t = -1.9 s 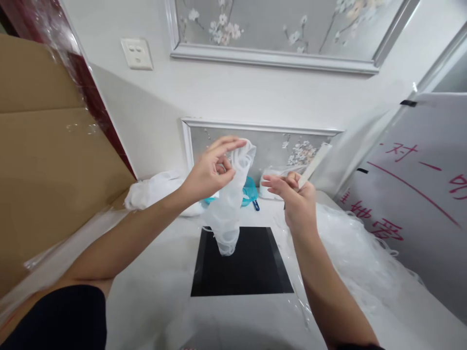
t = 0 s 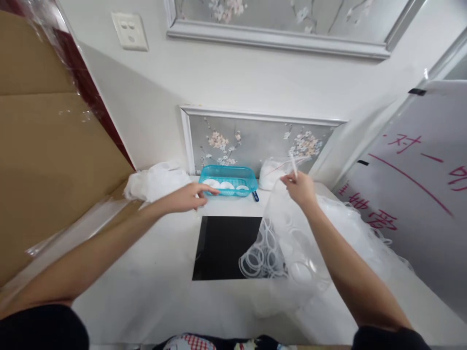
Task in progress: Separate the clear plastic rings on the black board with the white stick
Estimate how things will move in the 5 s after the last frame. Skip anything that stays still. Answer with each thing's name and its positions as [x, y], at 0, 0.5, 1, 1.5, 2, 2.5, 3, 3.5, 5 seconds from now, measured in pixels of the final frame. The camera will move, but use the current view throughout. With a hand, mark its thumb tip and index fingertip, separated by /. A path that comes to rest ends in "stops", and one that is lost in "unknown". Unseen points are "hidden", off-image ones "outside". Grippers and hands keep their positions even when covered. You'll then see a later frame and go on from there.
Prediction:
translucent sheet of plastic rings: [277, 243] [281, 239] [259, 203] [252, 198] [236, 234] [237, 236] [238, 235] [235, 218] [237, 219]
white stick: [293, 165] [302, 169] [458, 163] [461, 158] [277, 182] [272, 199] [278, 188] [276, 179] [226, 238]
left hand: [212, 201]/[223, 197] [259, 255]/[261, 260] [189, 185]/[188, 188] [153, 140]/[151, 149] [203, 197]/[201, 196] [213, 205]/[210, 201] [216, 201]/[213, 197] [217, 190]/[214, 184] [206, 280]/[209, 270]
right hand: [286, 178]/[290, 183] [288, 180]/[299, 186] [373, 154]/[410, 178] [376, 145]/[428, 175] [266, 182]/[275, 194] [262, 204]/[272, 208] [267, 194]/[276, 200] [265, 183]/[271, 190] [204, 246]/[213, 253]

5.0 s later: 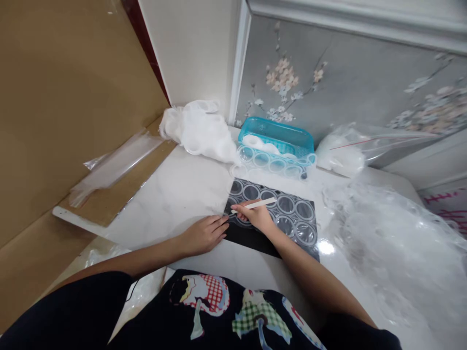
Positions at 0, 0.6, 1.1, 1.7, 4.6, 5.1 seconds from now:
white stick: [255, 205] [256, 206] [256, 209] [247, 221] [267, 196] [265, 196]
right hand: [230, 207]/[236, 215] [234, 211]/[232, 211] [234, 213]/[231, 212] [237, 206]/[230, 208] [248, 192]/[244, 192] [247, 193]/[243, 193]

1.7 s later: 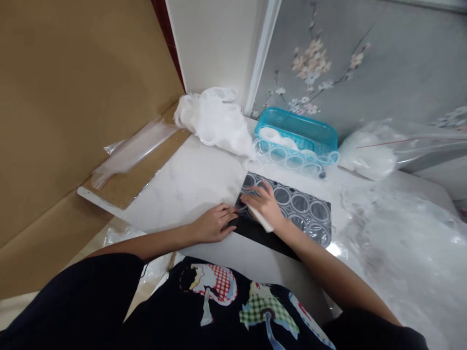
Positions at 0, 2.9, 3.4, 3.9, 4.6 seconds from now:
white stick: [258, 216] [280, 192] [278, 192] [278, 193] [275, 198]
right hand: [248, 200]/[240, 201] [261, 187]/[257, 187] [260, 188]/[256, 187] [259, 189]/[254, 189] [251, 200]/[248, 199]

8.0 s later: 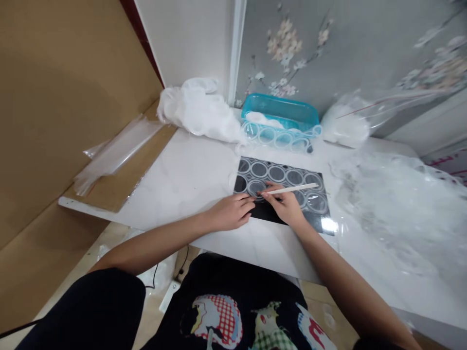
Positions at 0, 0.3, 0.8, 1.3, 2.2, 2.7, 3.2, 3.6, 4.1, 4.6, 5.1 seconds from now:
white stick: [290, 189] [285, 189] [340, 179] [306, 191] [318, 199] [318, 199] [309, 205] [359, 201] [346, 201] [464, 182] [337, 154]
left hand: [251, 213]/[255, 208] [249, 212]/[254, 207] [248, 212]/[247, 210] [270, 218]/[270, 206] [277, 225]/[279, 212] [289, 226]/[289, 209] [286, 226]/[287, 211] [301, 228]/[302, 213] [307, 229]/[308, 213] [297, 233]/[303, 217] [243, 176]/[242, 170]
right hand: [263, 193]/[259, 198] [262, 193]/[256, 196] [317, 166]/[307, 165] [283, 192]/[279, 196] [304, 196]/[297, 200] [302, 197]/[295, 197] [312, 188]/[303, 191] [327, 199]/[315, 202] [324, 199]/[315, 198] [433, 169]/[409, 162] [308, 157]/[303, 159]

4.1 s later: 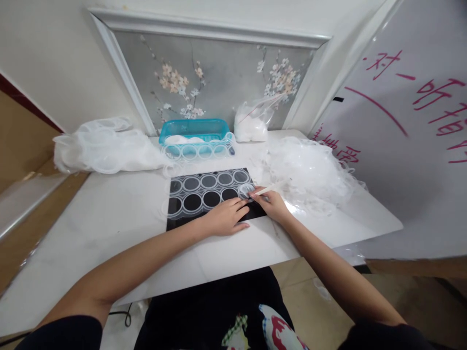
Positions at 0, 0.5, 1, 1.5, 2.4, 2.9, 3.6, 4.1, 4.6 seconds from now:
white stick: [266, 189] [317, 148] [242, 156] [190, 180] [203, 178] [211, 177] [213, 180] [230, 168] [232, 175]
left hand: [249, 227]/[248, 211] [243, 235]/[244, 217] [171, 203]/[175, 198] [173, 212]/[176, 204] [175, 221]/[185, 213] [194, 233]/[202, 210] [199, 236]/[212, 211] [200, 238]/[218, 210] [213, 237]/[232, 210]
right hand: [251, 194]/[248, 196] [300, 146]/[291, 145] [225, 165]/[224, 168] [172, 192]/[175, 197] [191, 162]/[185, 166] [193, 190]/[193, 194] [195, 193]/[193, 196] [212, 178]/[212, 183] [214, 187]/[212, 190]

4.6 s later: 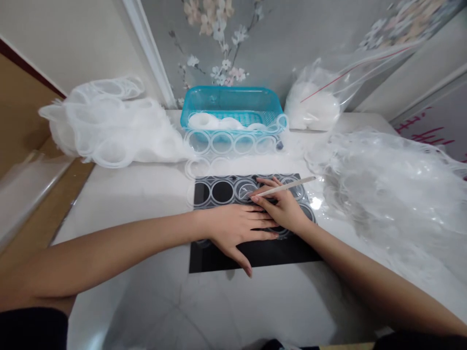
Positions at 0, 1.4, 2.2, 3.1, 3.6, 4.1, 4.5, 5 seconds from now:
white stick: [283, 187] [301, 193] [333, 189] [406, 143] [324, 200] [369, 195] [425, 196] [339, 215]
small clear plastic film disc: hidden [292, 184] [292, 184] [288, 195] [286, 201] [312, 192] [340, 163] hidden
left hand: [251, 276]/[277, 237] [278, 271]/[299, 236] [293, 263]/[308, 229] [288, 264]/[311, 228] [276, 196]/[270, 195] [325, 170]/[316, 168] [367, 145]/[370, 136] [307, 185]/[303, 174]
right hand: [254, 199]/[250, 202] [275, 198]/[267, 201] [302, 191]/[293, 193] [358, 140]/[335, 142] [304, 202]/[297, 211] [333, 193]/[317, 199] [381, 185]/[361, 185] [315, 218]/[303, 221]

